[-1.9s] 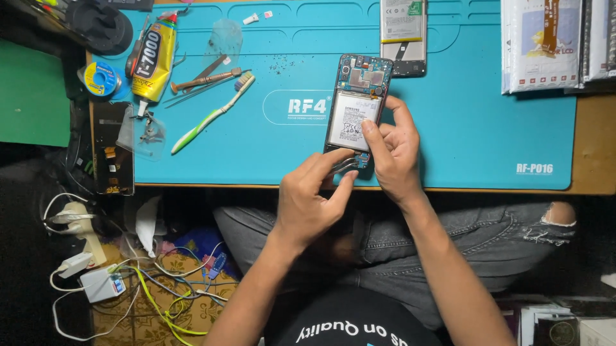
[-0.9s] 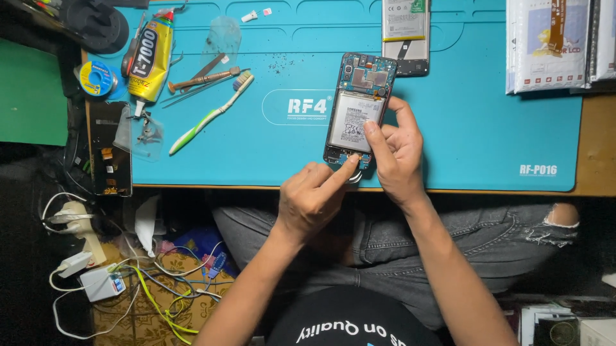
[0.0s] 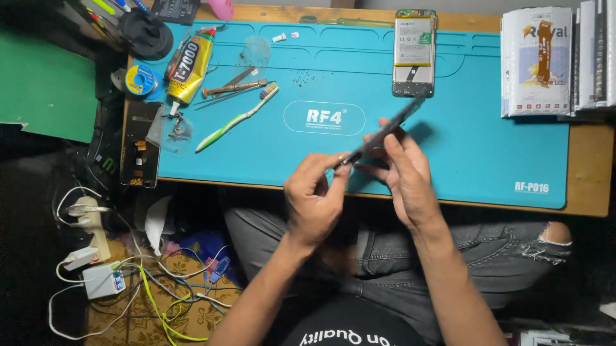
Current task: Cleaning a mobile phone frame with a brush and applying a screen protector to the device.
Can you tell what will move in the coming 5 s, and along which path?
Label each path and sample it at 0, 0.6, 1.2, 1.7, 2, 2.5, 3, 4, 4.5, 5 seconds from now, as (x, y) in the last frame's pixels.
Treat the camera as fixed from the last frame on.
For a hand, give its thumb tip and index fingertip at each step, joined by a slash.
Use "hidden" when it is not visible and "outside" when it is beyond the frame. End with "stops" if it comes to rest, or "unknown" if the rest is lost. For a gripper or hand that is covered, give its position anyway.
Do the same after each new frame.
black Samsung phone with open back: (383, 133) (405, 157) (411, 150) (415, 150) (412, 147) (419, 148) (417, 154) (414, 162) (383, 162) (384, 161)
curved metal tweezers: (298, 158) (255, 144) (317, 187) (345, 195) (297, 148) (271, 141) stops
left hand: (347, 164)/(350, 157) (254, 137)/(259, 128) (330, 178)/(328, 178) (356, 191)/(354, 191) (296, 142)/(298, 137) (375, 239)/(375, 235) (358, 266)/(364, 232) (359, 267)/(366, 234) (347, 223)/(360, 219) (357, 211)/(358, 204)
right hand: (388, 136)/(380, 123) (450, 136)/(377, 123) (448, 128)/(383, 115) (454, 130)/(386, 115) (449, 127)/(386, 113) (453, 127)/(398, 115) (454, 135)/(397, 119) (424, 151)/(415, 142) (394, 177)/(404, 140) (381, 204)/(413, 138)

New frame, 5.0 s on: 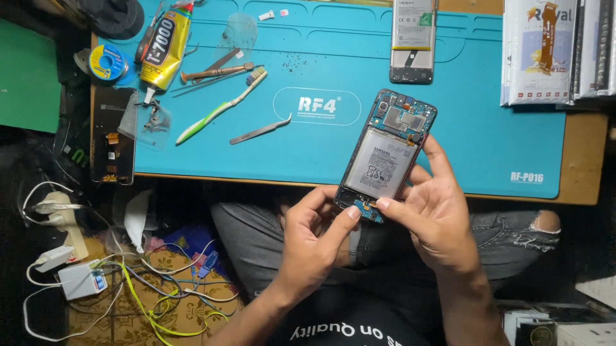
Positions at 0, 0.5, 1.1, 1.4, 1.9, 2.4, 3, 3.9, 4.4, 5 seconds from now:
black Samsung phone with open back: (386, 155) (389, 146) (378, 194) (373, 201) (370, 179) (380, 183) (382, 179) (367, 167) (367, 166) (372, 220)
left hand: (358, 209)/(358, 201) (362, 192)/(357, 185) (338, 156)/(341, 159) (346, 159)/(348, 120) (348, 178)/(353, 164) (337, 177)/(351, 172) (345, 191)/(351, 181) (337, 184)/(340, 183) (340, 181)/(344, 176) (336, 224)/(338, 223)
right hand: (383, 201)/(415, 128) (375, 200)/(425, 128) (409, 176)/(353, 173) (385, 214)/(361, 163) (349, 206)/(383, 144) (372, 205)/(384, 140) (375, 198)/(379, 139) (366, 189)/(367, 133) (367, 191)/(370, 128) (364, 242)/(369, 174)

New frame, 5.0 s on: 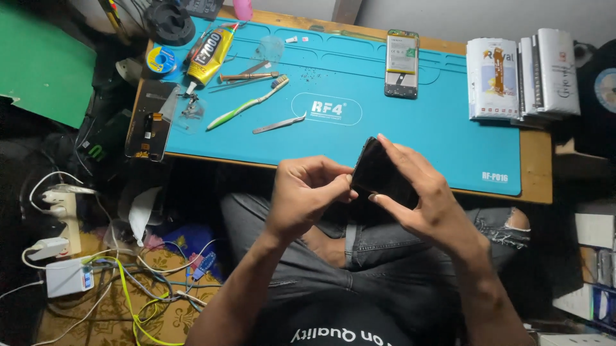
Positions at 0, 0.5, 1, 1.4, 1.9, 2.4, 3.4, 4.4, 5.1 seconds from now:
black Samsung phone with open back: (381, 175) (346, 202) (360, 180) (387, 138) (382, 105) (373, 108) (368, 108) stops
clear thin plastic sheet: (270, 49) (270, 49) (270, 49) (270, 49) (272, 50) (273, 11) (305, 92) (313, 95) (319, 98)
left hand: (352, 178)/(355, 177) (308, 200)/(319, 197) (308, 335)/(337, 321) (334, 163)/(324, 158) (279, 60)/(264, 48) (275, 10)/outside (311, 96)/(306, 100) (322, 107)/(313, 98) (322, 107)/(321, 113)
right hand: (373, 200)/(380, 136) (344, 224)/(344, 166) (348, 202)/(366, 146) (376, 161)/(394, 113) (374, 125)/(388, 81) (366, 128)/(379, 85) (359, 124)/(376, 86) stops

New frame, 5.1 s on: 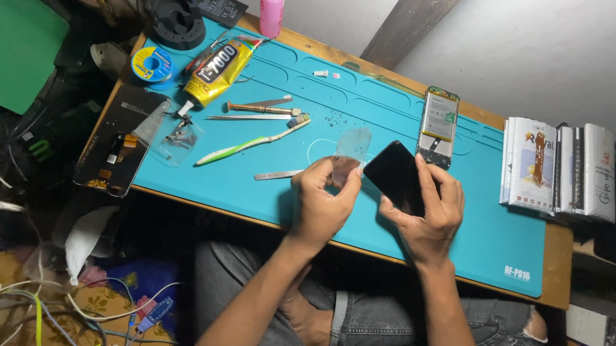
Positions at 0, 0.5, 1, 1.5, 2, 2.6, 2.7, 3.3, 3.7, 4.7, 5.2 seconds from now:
clear thin plastic sheet: (350, 157) (351, 156) (351, 161) (353, 161) (351, 161) (352, 164) (350, 163) (351, 162) (351, 162) (338, 161) (350, 160)
left hand: (353, 169)/(351, 177) (363, 170)/(362, 167) (361, 168)/(364, 169) (362, 168)/(365, 169) (359, 169)/(363, 166) (363, 171)/(364, 166) (362, 171)/(363, 168) (364, 174)/(359, 168) (365, 174)/(358, 167) (350, 183)/(355, 176) (350, 181)/(350, 178)
right hand: (385, 191)/(418, 156) (385, 190)/(421, 157) (382, 189)/(420, 157) (383, 188)/(420, 157) (382, 187)/(420, 156) (381, 189)/(418, 158) (381, 189)/(419, 158) (379, 190)/(418, 162) (381, 190)/(419, 162) (376, 199)/(406, 163) (372, 197)/(401, 163)

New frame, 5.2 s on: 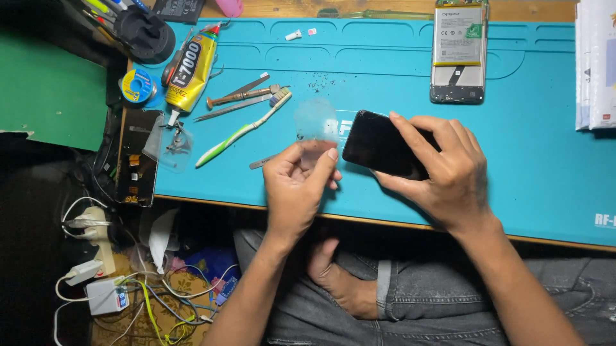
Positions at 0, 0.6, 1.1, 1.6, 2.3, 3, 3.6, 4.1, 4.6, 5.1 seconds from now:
clear thin plastic sheet: (317, 132) (318, 137) (322, 144) (329, 139) (322, 139) (318, 147) (320, 150) (317, 143) stops
left hand: (335, 152)/(337, 148) (336, 156)/(337, 148) (340, 160)/(340, 160) (332, 157)/(339, 161) (335, 157)/(335, 158) (338, 162)/(332, 160) (337, 157)/(335, 159) stops
right hand: (373, 162)/(395, 116) (372, 164)/(393, 118) (367, 177)/(389, 123) (368, 171)/(387, 124) stops

